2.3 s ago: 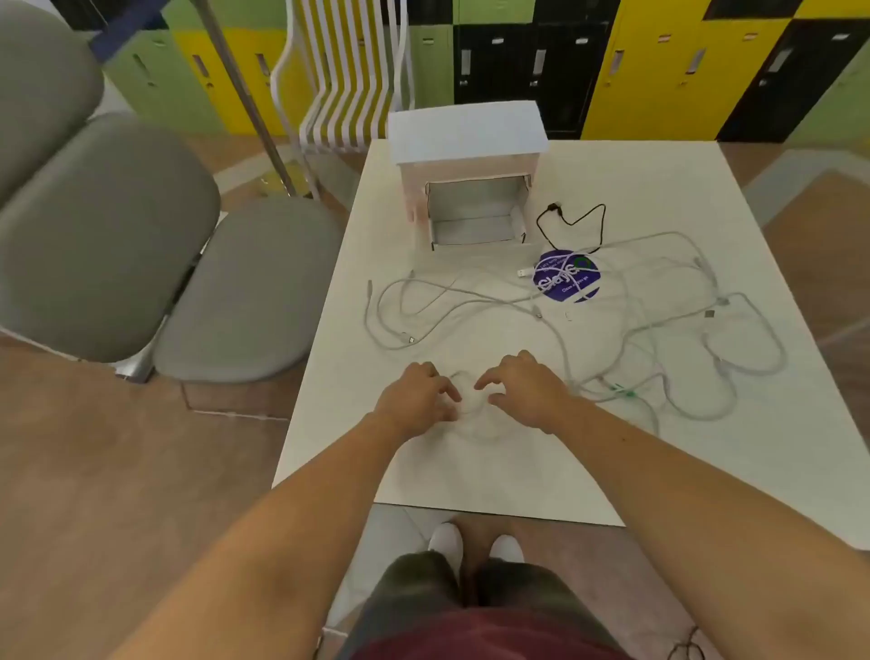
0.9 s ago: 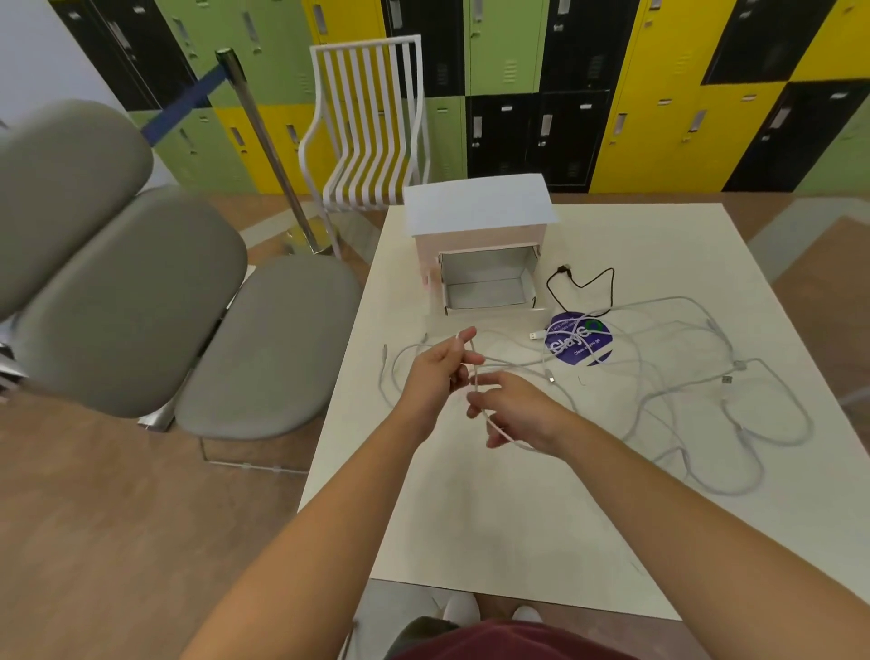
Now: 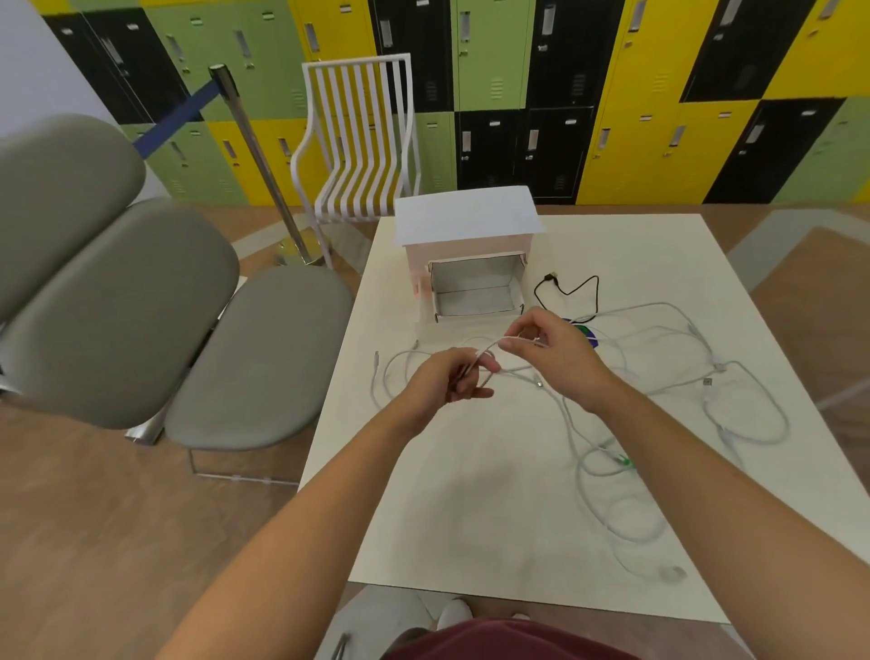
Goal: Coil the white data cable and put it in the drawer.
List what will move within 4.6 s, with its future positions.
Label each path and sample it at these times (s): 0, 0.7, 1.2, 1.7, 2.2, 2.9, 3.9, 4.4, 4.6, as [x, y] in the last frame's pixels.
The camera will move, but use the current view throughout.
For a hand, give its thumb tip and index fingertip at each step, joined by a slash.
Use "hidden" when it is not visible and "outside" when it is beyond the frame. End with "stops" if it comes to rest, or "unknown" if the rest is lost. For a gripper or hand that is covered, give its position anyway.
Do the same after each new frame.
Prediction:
white data cable: [498, 346] [490, 357] [513, 352] [500, 331] [494, 320] [506, 334] [522, 311] [513, 272] [510, 287]
left hand: [472, 358]/[500, 374] [479, 309]/[501, 307] [501, 332]/[521, 347] [493, 317]/[528, 335] [492, 287]/[513, 285] [500, 309]/[516, 327] [505, 287]/[508, 307] [494, 254]/[526, 252] [499, 252]/[529, 255]
right hand: [500, 339]/[507, 337] [497, 369]/[490, 386] [516, 347]/[531, 366] [524, 309]/[524, 314] [512, 349]/[507, 352] [511, 336]/[521, 338] [526, 304]/[529, 328] [536, 324]/[528, 319] [516, 338]/[514, 342]

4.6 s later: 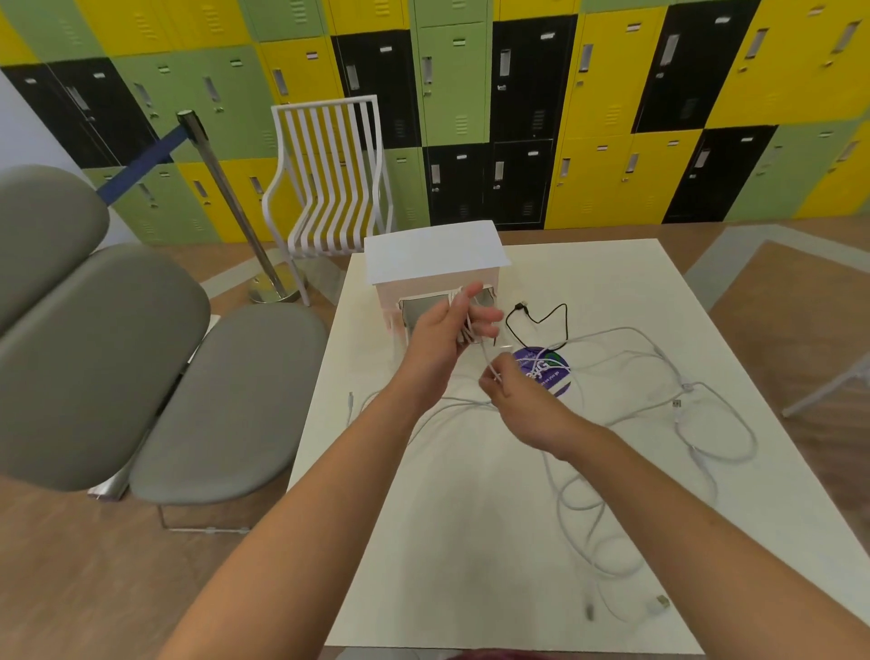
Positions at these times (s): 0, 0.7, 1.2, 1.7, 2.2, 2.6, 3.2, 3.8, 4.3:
white data cable: [476, 327] [481, 362] [479, 353] [497, 342] [489, 357] [494, 360] [484, 366] [481, 354] [490, 357]
left hand: [462, 294]/[491, 296] [477, 345]/[482, 368] [469, 329]/[485, 348] [483, 316]/[492, 346] [477, 327]/[487, 352] [475, 353]/[495, 353] [488, 359]/[476, 353] [476, 336]/[473, 348] [476, 353]/[487, 344]
right hand: [485, 376]/[484, 380] [485, 353]/[503, 360] [492, 339]/[486, 359] [495, 340]/[502, 357] [497, 339]/[493, 365] [509, 340]/[504, 363] [501, 347]/[497, 374] [495, 338]/[490, 369] [508, 335]/[502, 364]

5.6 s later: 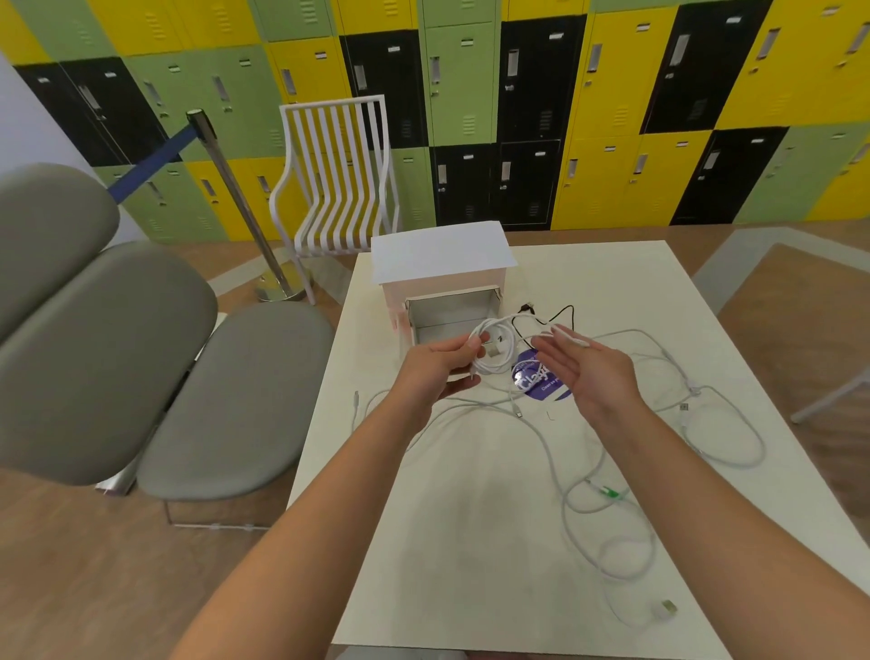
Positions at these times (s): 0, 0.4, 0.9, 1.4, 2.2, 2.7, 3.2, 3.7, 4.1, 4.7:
white data cable: [495, 346] [504, 351] [509, 344] [500, 335] [488, 323] [488, 321] [499, 334] [498, 344] [492, 338] [486, 333]
left hand: [478, 340]/[488, 340] [492, 346]/[501, 345] [497, 338]/[503, 337] [489, 329]/[489, 323] [481, 323]/[482, 313] [484, 323]/[491, 321] [491, 344]/[496, 348] [496, 350]/[492, 342] [478, 340]/[486, 343] [474, 338]/[483, 338]
right hand: [556, 340]/[552, 332] [541, 343]/[532, 336] [516, 350]/[512, 342] [499, 389]/[510, 352] [499, 357]/[499, 364] [505, 329]/[496, 338] [516, 330]/[515, 343] [520, 333]/[524, 349] [517, 326]/[513, 329] [532, 398]/[532, 384]

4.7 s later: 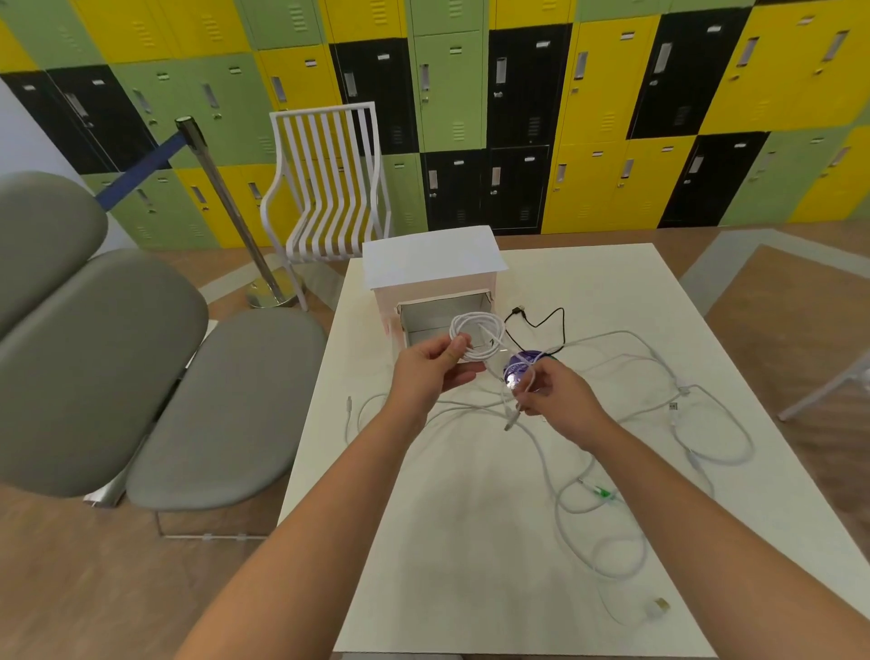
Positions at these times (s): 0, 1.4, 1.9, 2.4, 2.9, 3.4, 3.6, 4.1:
white data cable: [477, 336] [470, 316] [475, 323] [472, 344] [478, 343] [490, 353] [482, 348] [482, 356]
left hand: [465, 341]/[474, 341] [456, 316]/[457, 310] [468, 329]/[475, 332] [471, 353]/[471, 350] [495, 355]/[479, 356] [501, 348]/[483, 338] [478, 330]/[476, 338] [467, 315]/[474, 350]
right hand: [524, 399]/[523, 386] [497, 408]/[499, 374] [512, 383]/[485, 360] [502, 355]/[490, 339] [491, 349]/[485, 364] [498, 351]/[510, 380] [493, 353]/[502, 373] [502, 348]/[496, 359]

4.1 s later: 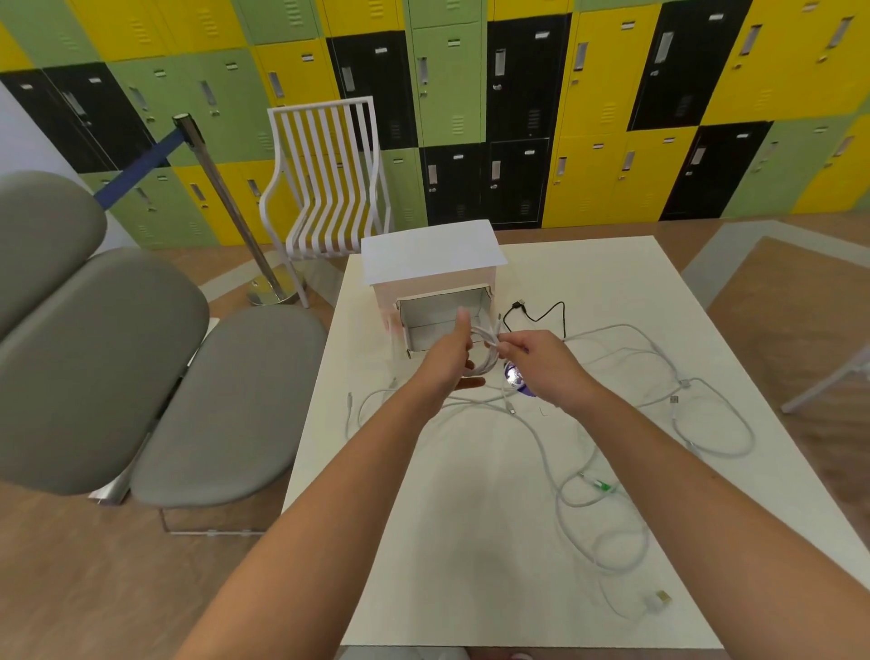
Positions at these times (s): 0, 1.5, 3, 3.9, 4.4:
left hand: [466, 310]/[473, 344] [472, 333]/[482, 323] [469, 326]/[467, 317] [478, 341]/[477, 338] [490, 343]/[490, 340]
right hand: [501, 342]/[495, 354] [517, 337]/[512, 332] [498, 362]/[497, 352] [499, 349]/[496, 337] [506, 350]/[505, 341]

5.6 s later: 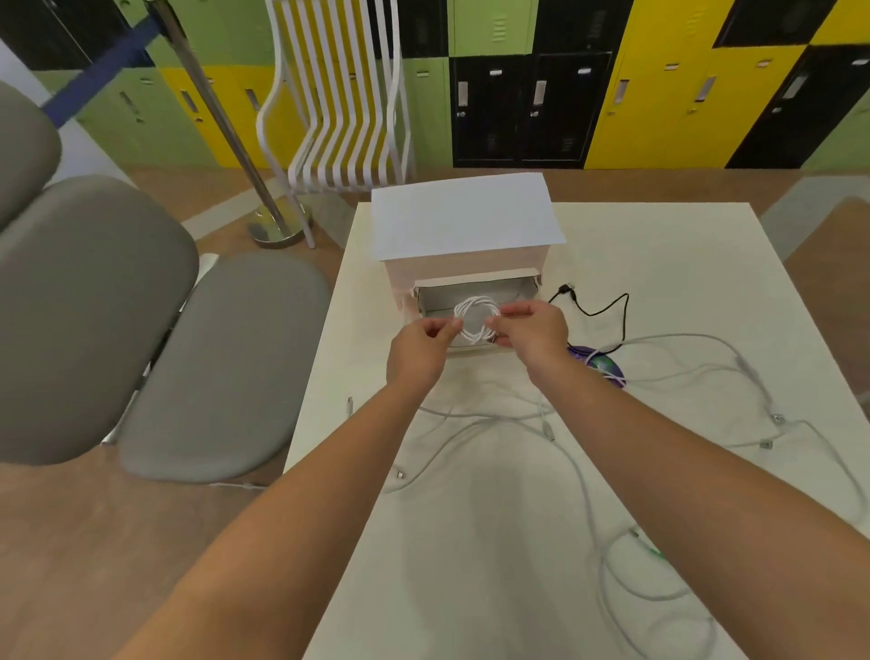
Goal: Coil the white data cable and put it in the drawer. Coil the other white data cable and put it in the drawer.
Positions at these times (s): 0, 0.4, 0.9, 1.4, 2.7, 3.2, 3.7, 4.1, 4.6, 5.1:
white data cable: [476, 318] [451, 321] [442, 321] [451, 329] [451, 329] [451, 329] hidden hidden hidden hidden
white data cable: [585, 490] [585, 490] [585, 490] [585, 490] [551, 474] [542, 469] [489, 481] [574, 457] [503, 358] [503, 330]
left hand: [457, 316]/[454, 326] [426, 336]/[412, 321] [422, 340]/[413, 323] [420, 345]/[412, 342] [409, 332]/[424, 363] [452, 280]/[488, 261] [478, 262]/[466, 234] [456, 340]/[477, 305] [470, 352]/[479, 385] [482, 309]/[521, 304]
right hand: [487, 323]/[499, 313] [458, 320]/[469, 316] [457, 316]/[461, 315] [465, 319]/[463, 318] [469, 319]/[465, 328] [504, 308]/[494, 330] [491, 366]/[472, 356] [499, 377]/[484, 374] [507, 361]/[512, 351] [535, 345]/[534, 347]

